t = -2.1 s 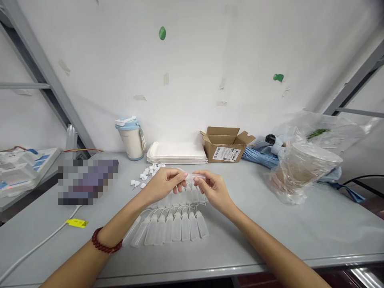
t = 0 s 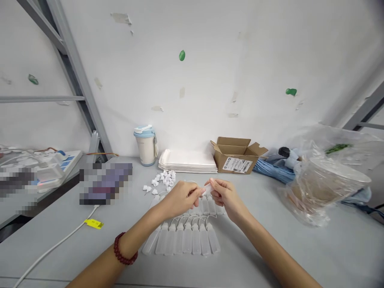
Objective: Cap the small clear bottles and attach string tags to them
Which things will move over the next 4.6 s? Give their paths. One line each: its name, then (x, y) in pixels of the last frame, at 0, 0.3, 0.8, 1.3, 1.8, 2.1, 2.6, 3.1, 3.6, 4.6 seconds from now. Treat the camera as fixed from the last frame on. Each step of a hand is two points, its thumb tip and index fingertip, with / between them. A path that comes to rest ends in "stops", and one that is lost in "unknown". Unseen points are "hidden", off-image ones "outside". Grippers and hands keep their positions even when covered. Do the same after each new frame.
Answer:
small clear dropper bottle: (208, 190) (210, 187) (229, 172) (226, 176) (226, 177) stops
small clear dropper bottle: hidden hidden (231, 206) (231, 206) (231, 206) (231, 204) (232, 196) (210, 187) (203, 190) (205, 189)
white needle-tip bottle cap: (203, 192) (205, 189) (222, 169) (219, 173) (218, 174) stops
white needle-tip bottle cap: hidden hidden hidden hidden (170, 183) (176, 180) (186, 179) (194, 188) stops
left hand: (205, 187)/(197, 204) (207, 190)/(198, 202) (160, 186)/(164, 184) unknown
right hand: (209, 178)/(208, 187) (210, 177)/(209, 187) (226, 167)/(225, 175) (223, 175)/(221, 172) (229, 177)/(225, 173) (234, 208)/(240, 212) (233, 204)/(241, 206) (209, 192)/(216, 192) (205, 192)/(209, 195) (205, 192)/(207, 191)

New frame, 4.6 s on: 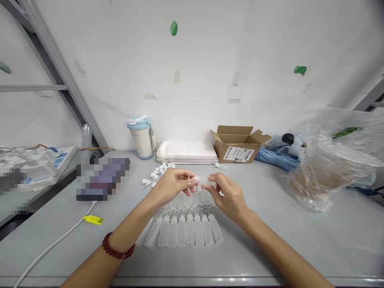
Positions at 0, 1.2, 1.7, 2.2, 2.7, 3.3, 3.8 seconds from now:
left hand: (201, 180)/(199, 182) (199, 173)/(196, 192) (202, 180)/(200, 187) (203, 181)/(200, 190) (201, 179)/(191, 197) (202, 184)/(195, 196) (198, 181)/(190, 193)
right hand: (206, 184)/(208, 183) (207, 184)/(209, 182) (209, 183)/(211, 181) (210, 182)/(209, 182) (207, 184)/(211, 186) (207, 181)/(210, 183) (202, 183)/(201, 189)

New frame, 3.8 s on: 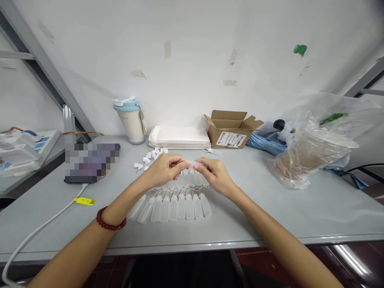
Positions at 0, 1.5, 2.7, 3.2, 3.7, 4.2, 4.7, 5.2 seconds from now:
small clear dropper bottle: (196, 166) (216, 154) stops
small clear dropper bottle: hidden (216, 177) (217, 170) (210, 154) (196, 163) (198, 163) (200, 165) (198, 162)
white needle-tip bottle cap: (190, 165) (209, 152) stops
white needle-tip bottle cap: hidden (161, 157) (179, 155) (187, 158) (189, 154) (190, 159) (191, 160) (189, 157)
left hand: (189, 163)/(182, 174) (158, 158)/(160, 156) (183, 152)/(180, 157) (190, 155)/(189, 159) (191, 152)/(189, 160) (191, 157)/(192, 160) (193, 158)/(193, 163) (191, 155)/(190, 160)
right hand: (194, 164)/(193, 170) (215, 155)/(214, 151) (216, 169)/(226, 174) (207, 152)/(213, 156) (192, 167)/(195, 165) (197, 159)/(197, 164) (199, 157)/(202, 164) (195, 163)/(196, 161)

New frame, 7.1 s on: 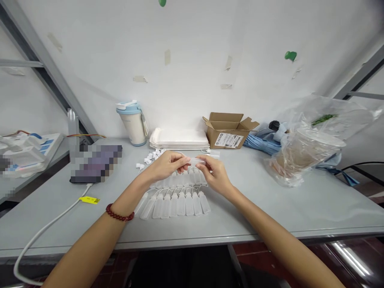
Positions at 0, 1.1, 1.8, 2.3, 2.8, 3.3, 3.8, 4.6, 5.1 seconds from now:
small clear dropper bottle: (197, 162) (196, 163) (199, 162) (216, 157) stops
small clear dropper bottle: (209, 177) (209, 177) (209, 177) (209, 177) (209, 177) (209, 177) (209, 177) (210, 176) (207, 160)
white needle-tip bottle cap: (190, 161) (189, 162) (192, 161) (209, 155) (209, 155) (212, 154) (212, 155) stops
white needle-tip bottle cap: hidden hidden hidden hidden (141, 167) (142, 168) (149, 163) (179, 157) (185, 161)
left hand: (193, 158)/(188, 170) (193, 157)/(185, 171) (193, 160)/(193, 166) (148, 160)/(143, 164) (143, 165)/(138, 167) (142, 168)/(140, 169) (150, 165)/(146, 166) (181, 158)/(180, 159) (189, 163)/(187, 165)
right hand: (198, 163)/(194, 161) (196, 165)/(194, 163) (198, 160)/(197, 165) (215, 157)/(212, 153) (214, 158)/(214, 155) (218, 158)/(218, 154) (217, 157)/(217, 154) (210, 175)/(221, 181) (206, 162)/(213, 166)

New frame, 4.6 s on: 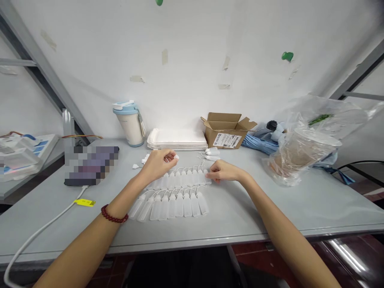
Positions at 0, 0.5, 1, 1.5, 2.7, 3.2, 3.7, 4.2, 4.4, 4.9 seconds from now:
small clear dropper bottle: (208, 176) (204, 160) (195, 165) (196, 166) (195, 167) (195, 167) (194, 168) (194, 165) stops
white needle-tip bottle cap: (176, 158) (182, 162) (186, 165) (188, 166) (188, 165) (188, 166) (187, 164) stops
left hand: (178, 159)/(177, 159) (186, 164)/(184, 165) (189, 163)/(187, 170) (191, 166)/(190, 172) (190, 165)/(190, 172) (191, 167)/(190, 173) (190, 159)/(188, 176) (189, 160)/(182, 173) (190, 163)/(185, 170) (187, 162)/(184, 165)
right hand: (207, 176)/(218, 182) (204, 162)/(210, 166) (194, 166)/(194, 163) (195, 167)/(193, 165) (192, 169)/(189, 164) (193, 163)/(195, 166) (192, 169)/(195, 165) (194, 167)/(192, 164) (194, 165)/(193, 168) (195, 162)/(193, 165)

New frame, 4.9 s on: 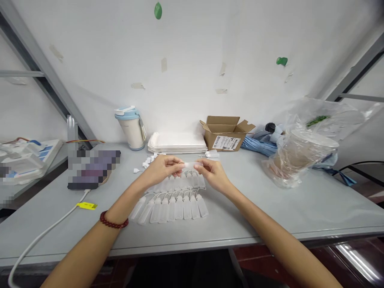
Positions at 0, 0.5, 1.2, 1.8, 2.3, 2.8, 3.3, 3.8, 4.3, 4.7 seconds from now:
small clear dropper bottle: (193, 166) (214, 161) (214, 161) (211, 164) (213, 163) stops
small clear dropper bottle: (201, 182) (201, 182) (201, 182) (201, 182) (201, 182) (201, 182) (201, 182) (201, 179) (198, 166) (190, 169)
white needle-tip bottle cap: (185, 166) (208, 161) (207, 161) (207, 162) (208, 163) (208, 159) (208, 161) (209, 163) hidden hidden
white needle-tip bottle cap: (136, 170) (136, 170) (150, 162) (162, 156) (163, 156) (163, 156) (163, 156) (173, 163) (180, 167) (182, 164)
left hand: (186, 165)/(184, 168) (138, 169)/(137, 164) (151, 164)/(145, 166) (164, 159)/(161, 158) (165, 159)/(162, 158) (165, 158)/(161, 157) (166, 159)/(162, 158) (177, 164)/(172, 165) (183, 168)/(180, 169) (185, 166)/(184, 163)
right hand: (195, 165)/(193, 167) (215, 161)/(214, 163) (212, 164)/(213, 159) (202, 173)/(207, 176) (214, 167)/(213, 171) (212, 165)/(209, 166) (211, 167)/(213, 172) (202, 179)/(212, 183) (198, 169)/(202, 173) (192, 172)/(193, 180)

